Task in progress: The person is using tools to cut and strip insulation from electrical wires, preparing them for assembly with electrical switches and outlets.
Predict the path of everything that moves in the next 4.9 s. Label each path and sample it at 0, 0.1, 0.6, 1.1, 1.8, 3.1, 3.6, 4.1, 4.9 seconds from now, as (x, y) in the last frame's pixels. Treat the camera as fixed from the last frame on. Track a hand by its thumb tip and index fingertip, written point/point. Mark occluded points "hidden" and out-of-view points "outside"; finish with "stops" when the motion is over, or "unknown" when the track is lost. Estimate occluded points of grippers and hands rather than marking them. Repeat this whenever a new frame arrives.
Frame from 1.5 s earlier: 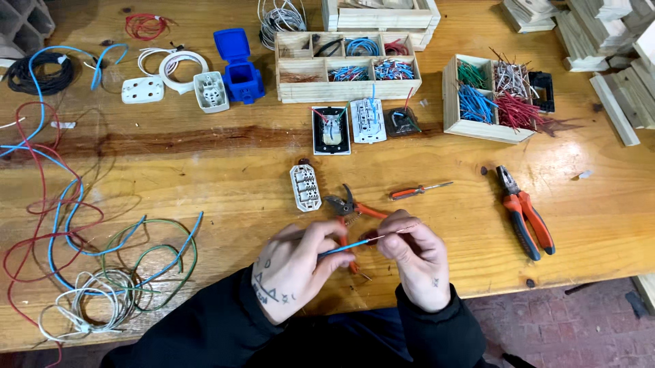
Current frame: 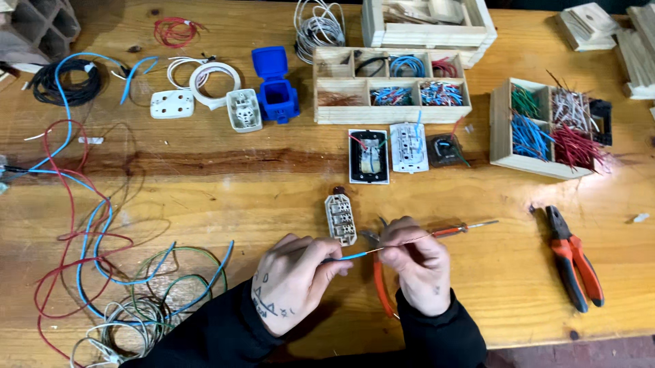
short blue wire with stripped copper end: (357, 256) (354, 252) (361, 265) (367, 273) (348, 296) (373, 240) (380, 253) (382, 255) (366, 238)
left hand: (350, 263)/(337, 257) (345, 259)/(335, 252) (346, 268)/(340, 286) (355, 272)/(352, 290) (351, 292)/(349, 324) (372, 247)/(375, 241) (376, 257)/(378, 252) (378, 260)/(376, 260) (356, 244)/(360, 239)
right hand: (386, 253)/(387, 248) (380, 249)/(379, 241) (397, 247)/(392, 246) (383, 261)/(379, 260) (439, 241)/(429, 256) (384, 264)/(391, 237) (392, 253)/(385, 247) (405, 250)/(409, 231) (544, 269)/(583, 252)

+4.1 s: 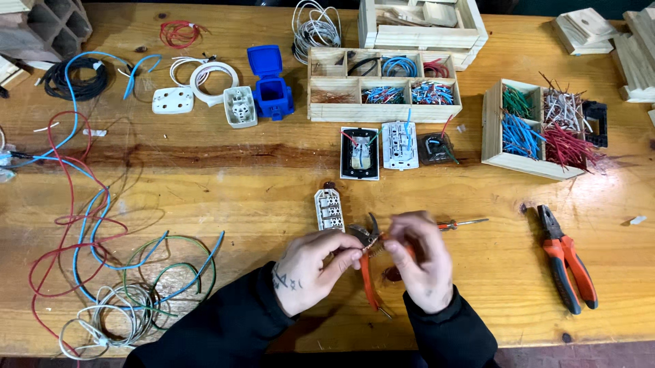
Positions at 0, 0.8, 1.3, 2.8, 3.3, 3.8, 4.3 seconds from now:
short blue wire with stripped copper end: (365, 248) (354, 233) (364, 224) hidden (319, 247) (305, 158) (325, 157)
combination pliers with orange and black handles: (560, 250) (562, 252) (547, 261) (405, 263) (393, 247) (373, 158) (370, 167)
left hand: (361, 252)/(360, 254) (343, 239)/(347, 234) (356, 236)/(368, 221) (387, 248)/(384, 234) (410, 281)/(370, 192) (405, 168)/(381, 151) (337, 185)/(311, 157)
right hand: (390, 244)/(394, 225) (541, 275)/(581, 258) (558, 287)/(514, 254) (389, 281)/(397, 264) (372, 237)/(371, 222) (354, 174)/(364, 162) (349, 179)/(363, 165)

